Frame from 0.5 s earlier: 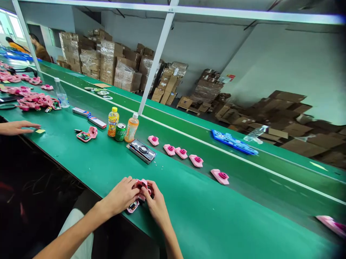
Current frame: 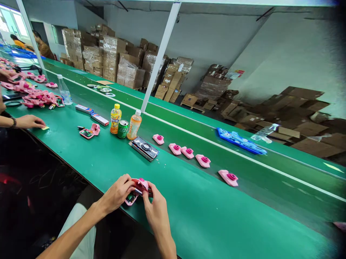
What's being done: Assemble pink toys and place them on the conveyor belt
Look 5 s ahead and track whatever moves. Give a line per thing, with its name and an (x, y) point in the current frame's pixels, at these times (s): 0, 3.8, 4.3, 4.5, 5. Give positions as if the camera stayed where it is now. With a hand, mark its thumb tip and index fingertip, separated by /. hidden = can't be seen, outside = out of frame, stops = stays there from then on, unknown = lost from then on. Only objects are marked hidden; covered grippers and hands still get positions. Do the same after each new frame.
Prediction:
pink toy camera: (136, 192) hidden (116, 177) (128, 187) (130, 190)
left hand: (133, 187)/(136, 187) outside (119, 171)/(116, 170) (131, 179)/(132, 176) (131, 177)/(133, 179)

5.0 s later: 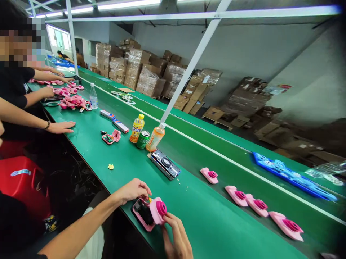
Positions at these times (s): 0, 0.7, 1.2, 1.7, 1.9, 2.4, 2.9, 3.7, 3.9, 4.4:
pink toy camera: (150, 212) (153, 218) (147, 221) (148, 212) (149, 212) (146, 210) (137, 210) (136, 216) (136, 216) (132, 214)
left hand: (150, 195)/(151, 198) (149, 206)/(154, 207) (142, 202)/(139, 209) (142, 188)/(139, 201) (147, 196)/(139, 202) (137, 182)/(135, 195) (133, 182)/(139, 196) (130, 179)/(135, 203) (130, 177)/(134, 201) (125, 174)/(131, 193)
right hand: (164, 224)/(160, 217) (164, 227)/(163, 220) (161, 225)/(160, 219) (154, 220)/(156, 219) (155, 219)/(157, 215) (156, 219)/(157, 211) (144, 195)/(143, 186) (133, 189)/(132, 192) (137, 189)/(134, 193) (132, 189)/(129, 188)

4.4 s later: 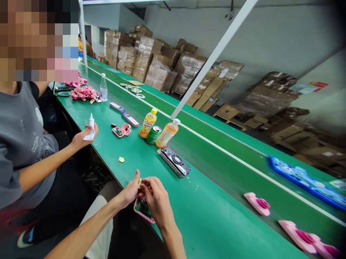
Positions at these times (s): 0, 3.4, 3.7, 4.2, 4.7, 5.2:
pink toy camera: (144, 207) (154, 201) (154, 201) (154, 199) stops
left hand: (138, 169)/(143, 187) (157, 206)/(163, 205) (157, 204)/(162, 202) (151, 202)/(156, 191) (148, 192)/(148, 198) (148, 193)/(147, 198)
right hand: (145, 183)/(141, 182) (164, 232)/(167, 211) (161, 206)/(155, 195) (161, 207)/(155, 197) (153, 209)/(146, 202) (155, 209)/(148, 202)

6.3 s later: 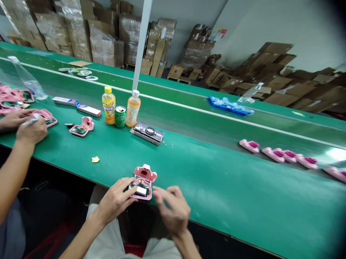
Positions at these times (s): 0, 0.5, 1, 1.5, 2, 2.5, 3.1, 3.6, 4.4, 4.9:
pink toy camera: (143, 183) (143, 183) (141, 167) (137, 165) (148, 159) (154, 159) (152, 166) (184, 156) (195, 127) (195, 127)
pink toy camera: (82, 127) (82, 127) (82, 127) (82, 127) (82, 127) (82, 127) (82, 127) (82, 127) (138, 158) (163, 181)
left hand: (135, 195)/(139, 187) (133, 194)/(137, 188) (130, 165)/(133, 153) (122, 156)/(129, 148) (137, 157)/(139, 151) (148, 154)/(143, 151) (146, 160)/(141, 156) (129, 170)/(127, 158) (140, 166)/(138, 155) (148, 170)/(149, 167)
right hand: (157, 186)/(153, 186) (131, 174)/(147, 172) (149, 164)/(140, 158) (139, 160)/(126, 153) (151, 165)/(147, 161) (159, 164)/(152, 161) (160, 169)/(159, 168) (186, 155)/(191, 151) (183, 163)/(190, 154) (187, 184)/(189, 175)

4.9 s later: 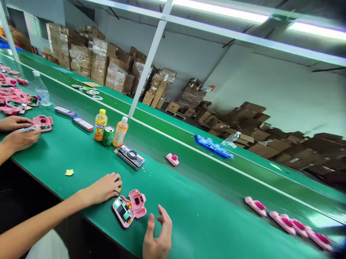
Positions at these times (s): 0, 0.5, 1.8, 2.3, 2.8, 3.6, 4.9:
pink toy camera: (172, 159) (172, 159) (143, 199) (103, 220) (103, 221) (186, 166) (196, 176)
pink toy camera: (129, 208) (129, 203) hidden (128, 192) (128, 192) (128, 192) (125, 206)
left hand: (117, 192)/(120, 189) (112, 187)/(112, 179) (141, 209)/(146, 177) (81, 190)/(107, 191) (98, 199)/(120, 196) (102, 183)/(103, 176) (112, 194)/(114, 185)
right hand: (150, 215)/(156, 206) (118, 186)/(117, 187) (132, 212)/(138, 183) unknown

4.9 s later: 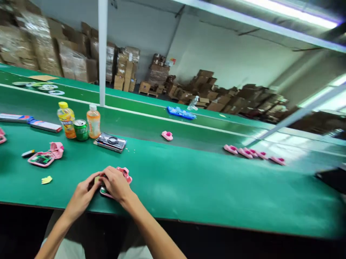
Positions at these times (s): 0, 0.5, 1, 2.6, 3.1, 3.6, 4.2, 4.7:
pink toy camera: (116, 183) (115, 197) (112, 194) hidden hidden (99, 191) (102, 183) (105, 182)
right hand: (102, 178)/(103, 177) (103, 172)/(109, 172) unknown

